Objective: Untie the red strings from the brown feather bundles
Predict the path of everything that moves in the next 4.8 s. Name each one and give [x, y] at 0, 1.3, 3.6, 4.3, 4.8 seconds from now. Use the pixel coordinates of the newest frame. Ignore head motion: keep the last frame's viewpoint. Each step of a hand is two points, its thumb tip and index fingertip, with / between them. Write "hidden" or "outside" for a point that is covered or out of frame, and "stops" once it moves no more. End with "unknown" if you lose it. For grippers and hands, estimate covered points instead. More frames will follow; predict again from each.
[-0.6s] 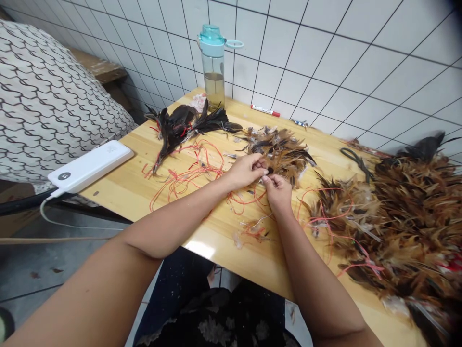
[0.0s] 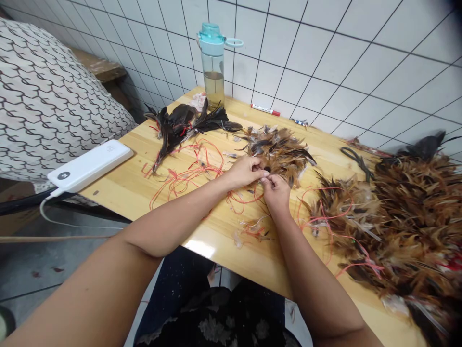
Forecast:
brown feather bunch: [282, 165] [290, 160] stops
left hand: [268, 174]/[261, 175] [271, 179]/[268, 177] [248, 162]/[251, 161] [247, 156]/[250, 157] [250, 161]/[252, 163]
right hand: [263, 178]/[263, 185] [274, 170]/[274, 176] [277, 170]/[272, 178] [283, 168]/[279, 176] unknown

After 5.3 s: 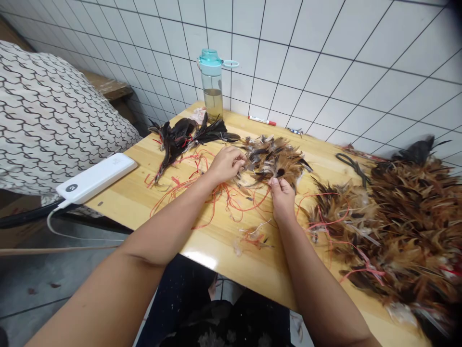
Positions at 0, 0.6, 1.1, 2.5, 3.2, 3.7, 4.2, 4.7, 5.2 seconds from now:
left hand: [242, 163]/[245, 162] [252, 167]/[254, 169] [264, 180]/[260, 180] [240, 157]/[240, 158] [258, 165]/[260, 168] [266, 176]/[266, 178] [233, 160]/[237, 160] [241, 170]/[243, 173] [257, 175]/[261, 175]
right hand: [274, 177]/[269, 185] [271, 179]/[268, 186] [264, 182]/[264, 190] unknown

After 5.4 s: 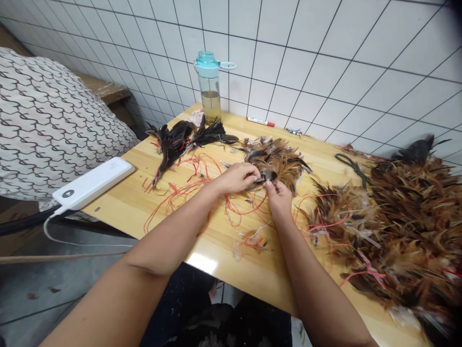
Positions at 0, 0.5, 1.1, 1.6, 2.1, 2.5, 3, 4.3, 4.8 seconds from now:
left hand: [255, 178]/[258, 180] [259, 176]/[261, 179] [259, 178]/[261, 182] [235, 158]/[240, 156] [226, 165]/[230, 167] [260, 172]/[259, 168] [263, 178]/[260, 175] [250, 157]/[244, 161] [272, 177]/[263, 177]
right hand: [267, 181]/[264, 187] [267, 181]/[265, 187] [264, 183]/[268, 195] [264, 183]/[265, 191] [269, 180]/[265, 186] [268, 181]/[266, 187] [262, 183]/[265, 194] [274, 179]/[271, 186] [271, 180]/[271, 190]

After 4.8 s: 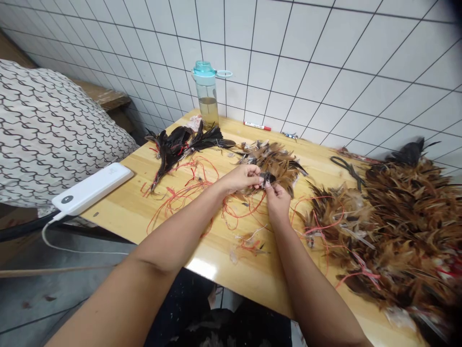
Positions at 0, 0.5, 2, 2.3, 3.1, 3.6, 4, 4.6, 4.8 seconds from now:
brown feather bunch: [279, 173] [277, 173] [235, 191] [250, 181] [282, 170] [271, 169] [279, 170] stops
right hand: [266, 183]/[267, 193] [262, 185]/[264, 193] [247, 202]/[241, 201] [253, 195]/[248, 196] [272, 182]/[266, 188] [261, 184]/[262, 193] [268, 181]/[265, 184] [267, 182]/[266, 188] [264, 183]/[265, 193]

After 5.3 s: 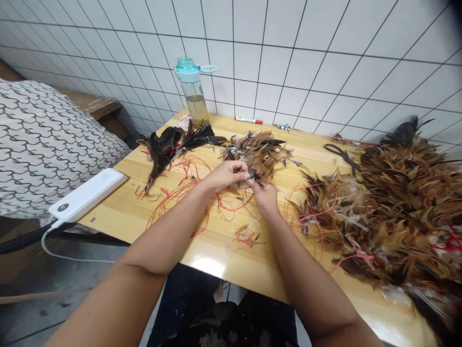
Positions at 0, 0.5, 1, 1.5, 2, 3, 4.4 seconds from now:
brown feather bunch: [261, 166] [267, 166] [263, 170] [273, 163] [261, 167] [257, 170] [255, 173]
right hand: [248, 179]/[247, 180] [257, 177]/[251, 178] [256, 177]/[250, 180] [266, 172]/[259, 176] [254, 179]/[253, 187] [247, 181]/[249, 188] [246, 186]/[245, 192]

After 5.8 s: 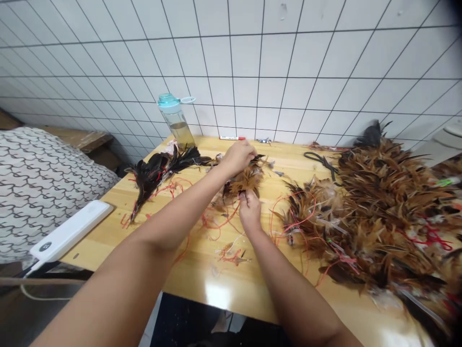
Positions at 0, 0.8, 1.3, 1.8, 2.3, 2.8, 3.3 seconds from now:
left hand: [250, 157]/[254, 158] [261, 152]/[263, 154] [264, 158]/[266, 159] [267, 153]/[269, 154] [274, 159]/[275, 163] [274, 157]/[275, 157] [277, 174]/[280, 170]

